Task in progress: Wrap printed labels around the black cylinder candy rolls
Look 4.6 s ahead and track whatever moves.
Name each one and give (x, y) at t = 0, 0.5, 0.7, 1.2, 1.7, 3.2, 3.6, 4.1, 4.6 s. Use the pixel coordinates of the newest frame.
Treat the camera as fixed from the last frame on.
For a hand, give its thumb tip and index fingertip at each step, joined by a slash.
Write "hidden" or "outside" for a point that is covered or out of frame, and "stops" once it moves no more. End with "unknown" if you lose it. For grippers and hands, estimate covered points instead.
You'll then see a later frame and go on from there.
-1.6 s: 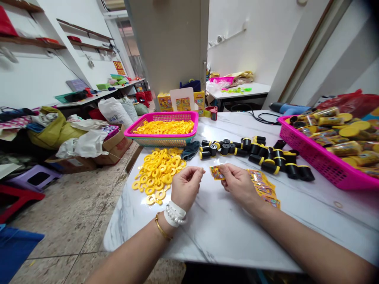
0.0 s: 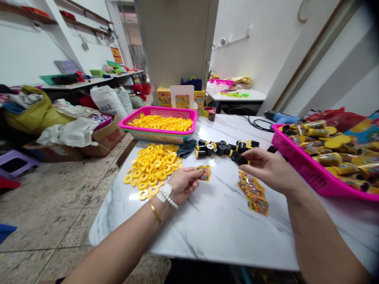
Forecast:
black candy roll with yellow cap: (239, 159) (216, 171) (216, 174) (219, 178) (215, 176) (207, 170) (204, 173) (207, 169) (207, 170)
left hand: (204, 172)/(204, 172) (202, 168)/(201, 169) (205, 170)/(205, 171) (208, 170)/(208, 174) (210, 172)/(204, 167) (213, 173)/(210, 170) (207, 168)/(202, 170) (205, 166)/(203, 163) (209, 178)/(206, 173)
right hand: (238, 166)/(240, 159) (217, 175)/(213, 167) (217, 176)/(211, 168) (218, 182)/(209, 172) (214, 181)/(212, 173) (210, 177)/(211, 169) (210, 179)/(208, 170) (210, 175)/(209, 169) (210, 174)/(210, 167)

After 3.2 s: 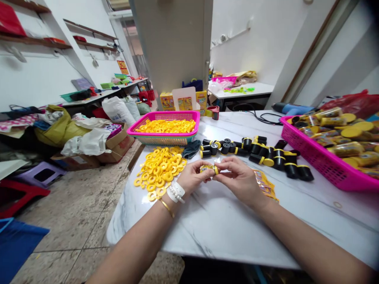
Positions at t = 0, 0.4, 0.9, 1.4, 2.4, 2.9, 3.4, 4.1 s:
yellow printed label sleeve: (207, 170) (205, 171) (209, 168) (209, 169) (213, 181) (211, 177) (211, 183) hidden
black candy roll with yellow cap: (211, 170) (209, 173) (211, 169) (212, 169) (215, 181) (213, 179) (213, 184) hidden
left hand: (217, 172)/(215, 170) (211, 168)/(207, 170) (209, 166)/(208, 163) (214, 177)/(211, 172) (209, 171)/(214, 180) (211, 179)/(214, 166) (210, 171)/(215, 182) (221, 181)/(218, 186)
right hand: (215, 177)/(215, 169) (215, 179)/(212, 170) (214, 174)/(214, 169) (215, 173)/(215, 167) (219, 180)/(218, 175) (218, 181)/(216, 174) (218, 185)/(213, 179) outside

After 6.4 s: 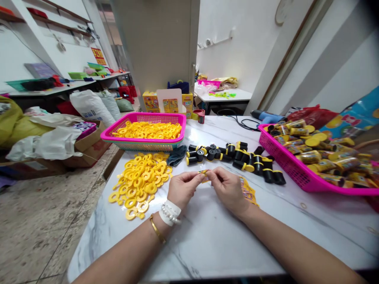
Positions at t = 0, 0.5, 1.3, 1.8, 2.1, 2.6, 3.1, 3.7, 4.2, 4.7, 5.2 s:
yellow printed label sleeve: (204, 173) (204, 179) (197, 175) (199, 178) (196, 174) (195, 173) (196, 177) (196, 179) (199, 192) (199, 185) (199, 177)
black candy roll with yellow cap: hidden (238, 162) (209, 173) (209, 179) (208, 173) (208, 172) (206, 176) (206, 182) (206, 190) (203, 184) (202, 176)
left hand: (206, 173)/(203, 176) (205, 175)/(203, 177) (197, 173)/(197, 173) (196, 171)/(198, 174) (196, 171)/(197, 172) (195, 170)/(195, 171) (195, 171)/(196, 173) (206, 181)/(205, 178) (205, 181)/(206, 184) (205, 176)/(203, 180) (209, 182)/(206, 176)
right hand: (208, 172)/(209, 181) (239, 165)/(244, 164) (212, 178)/(212, 169) (209, 182)/(208, 176) (210, 180)/(209, 167) (211, 178)/(210, 167) (208, 182)/(208, 172) (206, 193)/(201, 172) (209, 192)/(204, 184) (205, 188)/(203, 179) (205, 184)/(203, 175)

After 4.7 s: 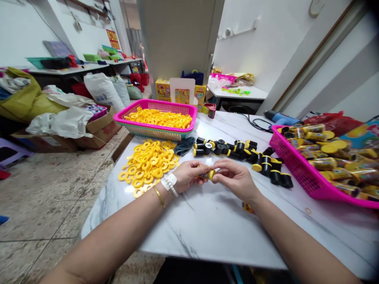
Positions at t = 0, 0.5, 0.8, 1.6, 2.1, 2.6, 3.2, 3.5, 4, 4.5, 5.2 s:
yellow printed label sleeve: (207, 174) (206, 167) (205, 167) (207, 170) (210, 180) outside hidden hidden hidden hidden hidden
black candy roll with yellow cap: (210, 174) (210, 167) (209, 168) (211, 172) (212, 182) outside hidden hidden hidden hidden hidden
yellow printed label sleeve: (248, 207) (248, 207) (248, 207) (248, 207) (248, 207) (248, 207) (251, 204) (245, 202) (208, 173) (212, 168) (181, 148)
left hand: (213, 167)/(209, 171) (217, 173)/(213, 167) (211, 165)/(209, 164) (214, 169)/(209, 170) (210, 163)/(216, 178) (234, 206)/(226, 205) (226, 196)/(223, 200) (231, 192)/(225, 195) (208, 167)/(204, 175) (210, 163)/(210, 171) (182, 143)/(182, 146)
right hand: (212, 178)/(210, 169) (212, 174)/(210, 166) (214, 174)/(211, 165) (213, 177)/(212, 169) (217, 184)/(217, 176) outside (251, 203)/(248, 203) (245, 193)/(244, 196) (209, 164)/(214, 173) (218, 161)/(216, 171) (191, 157)/(190, 158)

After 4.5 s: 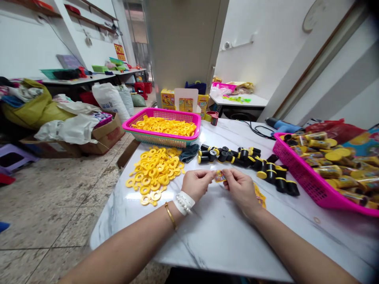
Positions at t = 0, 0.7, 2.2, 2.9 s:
yellow printed label sleeve: (219, 176) (187, 155) (204, 169) (205, 170)
black candy roll with yellow cap: hidden (201, 149) (211, 169) (211, 169)
left hand: (217, 170)/(216, 179) (189, 150)/(188, 154) (211, 168)/(208, 170) (216, 174)/(215, 167)
right hand: (224, 169)/(222, 179) (197, 164)/(195, 165) (213, 176)/(211, 164) (213, 177)/(214, 169)

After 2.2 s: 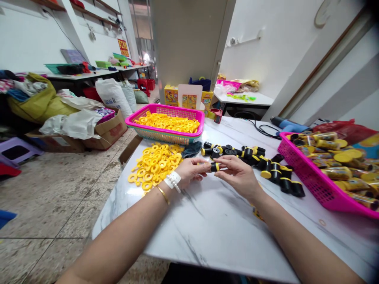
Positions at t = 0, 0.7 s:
left hand: (215, 165)/(211, 167) (219, 172)/(219, 164)

